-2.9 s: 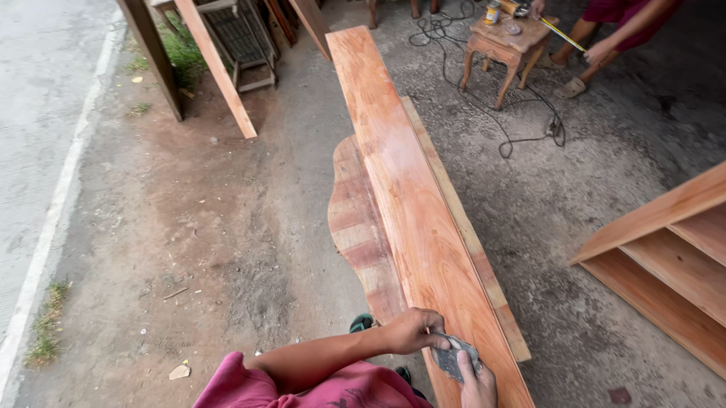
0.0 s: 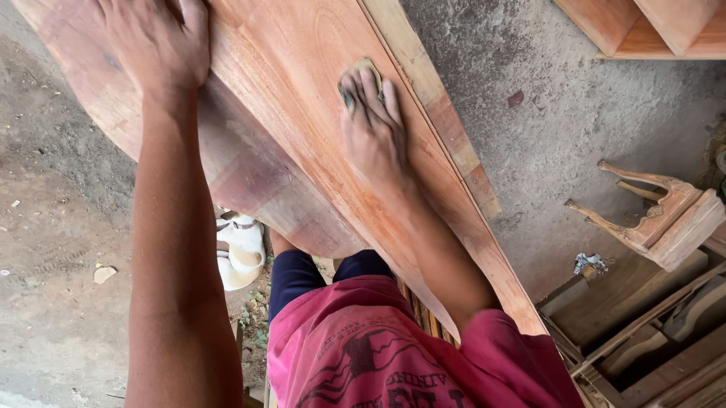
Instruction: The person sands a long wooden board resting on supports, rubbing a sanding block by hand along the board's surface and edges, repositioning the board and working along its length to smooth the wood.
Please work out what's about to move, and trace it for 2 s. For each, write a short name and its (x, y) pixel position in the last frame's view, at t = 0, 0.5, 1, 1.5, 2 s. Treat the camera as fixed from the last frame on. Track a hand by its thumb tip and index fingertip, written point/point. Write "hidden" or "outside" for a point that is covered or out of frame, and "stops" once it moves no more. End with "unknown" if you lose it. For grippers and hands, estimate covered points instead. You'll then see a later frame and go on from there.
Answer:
folded gray sandpaper pad: (361, 84) (366, 99) (368, 94) (405, 162) (400, 168)
right hand: (355, 121)/(359, 97) (360, 116)/(358, 97) (354, 112)/(354, 87) (382, 166)/(386, 145) (383, 191)/(389, 172)

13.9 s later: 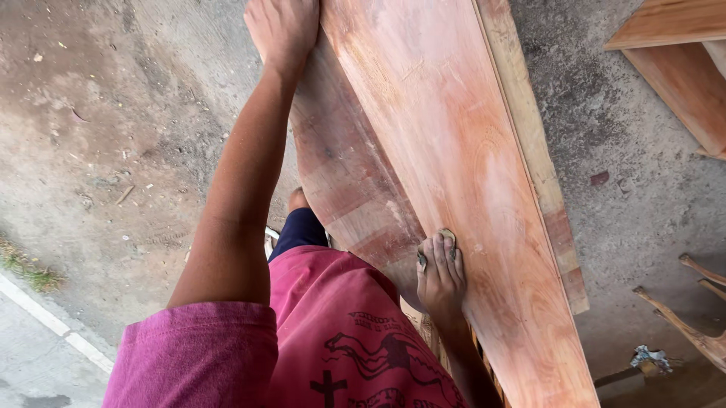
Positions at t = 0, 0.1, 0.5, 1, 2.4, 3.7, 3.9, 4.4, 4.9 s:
folded gray sandpaper pad: (438, 246) (436, 239) (384, 33) (431, 209) hidden (321, 195) (253, 133) (84, 42) outside
long reddish wooden board: (437, 113) (437, 113) (437, 113) (410, 53) (460, 141) (443, 106) stops
right hand: (414, 242)/(422, 221) (411, 235)/(421, 213) (370, 78)/(381, 49) (411, 203)/(432, 189) (529, 377)/(534, 348) (325, 193)/(319, 180) (246, 140)/(247, 136) (51, 34)/(51, 27) outside

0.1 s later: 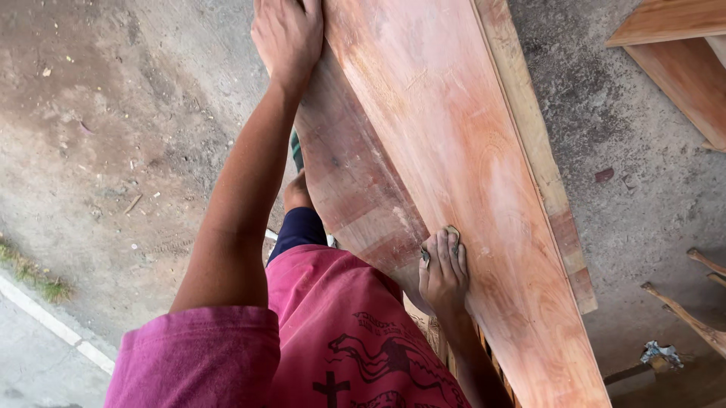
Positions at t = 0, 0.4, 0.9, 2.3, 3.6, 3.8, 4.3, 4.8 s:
folded gray sandpaper pad: (442, 243) (386, 42) (437, 213) hidden (329, 204) (261, 146) (97, 63) outside
long reddish wooden board: (440, 113) (440, 113) (412, 60) (463, 144) (446, 111) stops
right hand: (418, 239)/(427, 217) (374, 86)/(384, 58) (417, 207)/(437, 193) (539, 377)/(543, 347) (334, 202)/(327, 189) (256, 153)/(255, 148) (67, 58)/(66, 50) outside

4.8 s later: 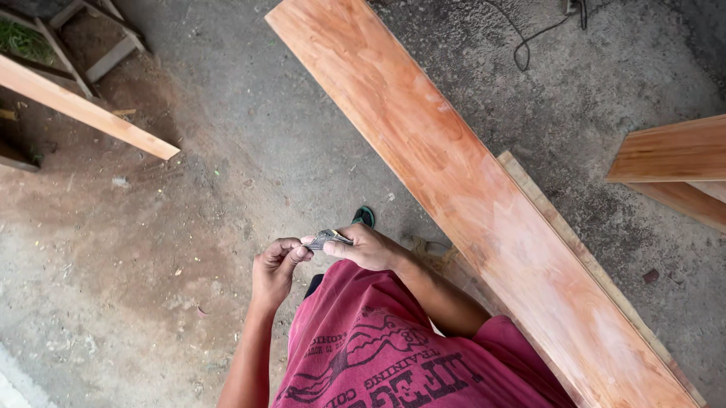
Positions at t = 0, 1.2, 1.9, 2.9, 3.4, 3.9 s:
folded gray sandpaper pad: (329, 239) (400, 211) (430, 295) outside outside outside
left hand: (303, 250)/(305, 246) (396, 198)/(398, 203) (427, 269)/(430, 270) outside outside outside
right hand: (332, 251)/(315, 244) (394, 202)/(384, 202) (424, 304)/(425, 294) outside outside outside

